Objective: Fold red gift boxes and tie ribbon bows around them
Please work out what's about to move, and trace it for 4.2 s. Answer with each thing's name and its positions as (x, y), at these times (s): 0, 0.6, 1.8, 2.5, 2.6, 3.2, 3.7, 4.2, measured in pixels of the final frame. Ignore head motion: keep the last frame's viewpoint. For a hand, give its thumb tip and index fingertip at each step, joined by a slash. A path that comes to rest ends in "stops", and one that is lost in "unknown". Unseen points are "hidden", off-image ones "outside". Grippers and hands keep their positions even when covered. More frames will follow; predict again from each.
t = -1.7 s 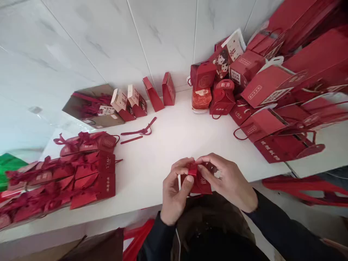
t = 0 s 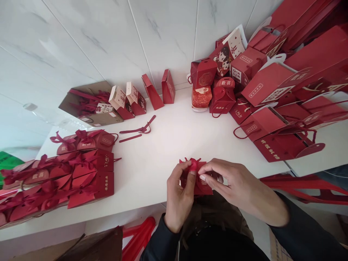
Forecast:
red gift box with gold characters: (199, 179) (199, 187) (208, 187) (203, 181) (204, 182) (201, 182) (204, 182) (205, 183)
red satin ribbon: (194, 166) (194, 169) (198, 167) (194, 165) (194, 166) (195, 168) (196, 172) (198, 174)
left hand: (194, 169)/(195, 163) (193, 170)/(198, 169) (205, 166)/(206, 181) (196, 166)/(199, 173) (198, 166)/(200, 170) (194, 164)/(199, 165) (196, 175)/(200, 168) (193, 176)/(200, 167)
right hand: (203, 173)/(200, 177) (202, 167)/(203, 172) (205, 166)/(199, 164) (201, 167)/(196, 161) (200, 167)/(197, 166) (202, 174)/(201, 176) (203, 173)/(196, 165) (203, 171)/(194, 169)

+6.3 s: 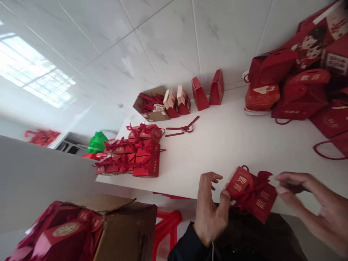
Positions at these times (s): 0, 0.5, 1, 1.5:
red satin ribbon: (252, 188) (252, 180) (249, 184) (248, 188)
left hand: (219, 191)/(221, 180) (246, 189)/(250, 179) (235, 189)/(239, 184) (231, 187)/(231, 195)
right hand: (271, 186)/(271, 179) (263, 186)/(259, 183) (270, 173)/(263, 168) (254, 174)/(256, 182)

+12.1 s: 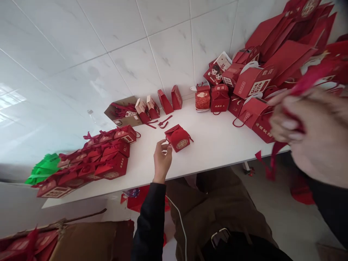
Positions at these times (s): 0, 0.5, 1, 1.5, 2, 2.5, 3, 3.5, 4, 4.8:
red gift box with round emblem: (178, 138) (181, 141) (183, 142) (184, 142) (184, 143) (183, 143) (184, 144) (179, 138) (180, 141) (179, 141)
red satin ribbon: (291, 109) (228, 143) (213, 141) (198, 133) (190, 137) (188, 138) (190, 137) (180, 135) (176, 140) (171, 142)
left hand: (169, 143)/(166, 140) (173, 135)/(167, 131) (178, 144)/(175, 135) (181, 146)/(184, 136) (181, 147)/(183, 138) (182, 146)/(185, 142) (183, 146)/(186, 143) (173, 141)/(178, 142) (167, 145)/(166, 144) (167, 145)/(167, 144)
right hand: (262, 107)/(266, 115) (214, 136)/(213, 143) (198, 133)/(202, 142) (190, 131)/(191, 139) (189, 134)/(198, 143) (186, 136)/(192, 145) (186, 137)/(193, 145) (180, 134)/(178, 137) (178, 137)/(178, 142) (174, 138)/(175, 146)

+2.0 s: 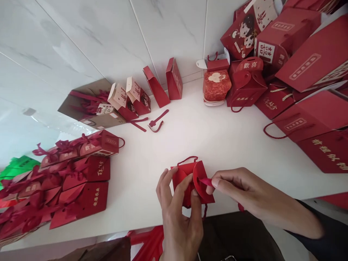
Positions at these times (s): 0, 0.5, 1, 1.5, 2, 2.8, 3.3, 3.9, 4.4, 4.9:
red gift box with round emblem: (193, 184) (192, 184) (193, 185) (188, 187) (188, 186) (185, 187) (185, 186) (193, 183) (194, 184) (201, 189)
red satin ribbon: (208, 182) (203, 181) (206, 178) (189, 184) (181, 186) (170, 187) (172, 186) (167, 185) (183, 183) (180, 189)
left hand: (188, 191)/(193, 176) (190, 189)/(195, 182) (191, 187)/(197, 181) (176, 192)/(185, 193) (164, 195)/(163, 185) (164, 195)/(164, 185) (164, 185)/(168, 190) (122, 187)/(123, 189) (171, 190)/(173, 179) (160, 188)/(167, 189)
right hand: (208, 179)/(225, 202) (200, 178)/(212, 198) (198, 180)/(212, 196) (190, 185)/(184, 182) (184, 182)/(185, 189) (176, 182)/(179, 197) (176, 184)/(179, 190) (213, 187)/(211, 173) (212, 186)/(216, 191) (208, 179)/(213, 188)

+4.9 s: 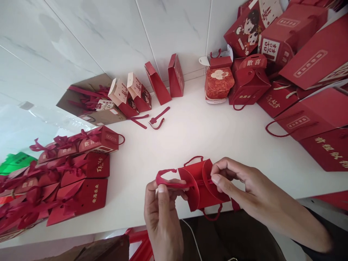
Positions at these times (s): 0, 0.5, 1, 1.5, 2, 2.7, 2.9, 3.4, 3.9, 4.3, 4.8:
red satin ribbon: (182, 186) (195, 174) (197, 173) (196, 175) (191, 173) (189, 175) (190, 175) (193, 178) (194, 181) (197, 185) (199, 184)
left hand: (162, 184)/(169, 186) (191, 180)/(193, 175) (186, 170)/(202, 188) (188, 172)/(199, 173) (190, 179)/(201, 176) (195, 180)/(197, 177) (193, 179)/(196, 182) (190, 182)/(195, 180) (186, 187)/(187, 188) (153, 193)/(163, 195) (172, 198)/(180, 190)
right hand: (211, 176)/(216, 185) (206, 177)/(199, 174) (199, 164)/(187, 154) (212, 175)/(215, 180) (202, 173)/(191, 175) (200, 175)/(202, 179) (199, 177)/(204, 181) (203, 181)/(202, 180) (207, 172)/(216, 179) (223, 168)/(226, 167) (214, 169)/(211, 166)

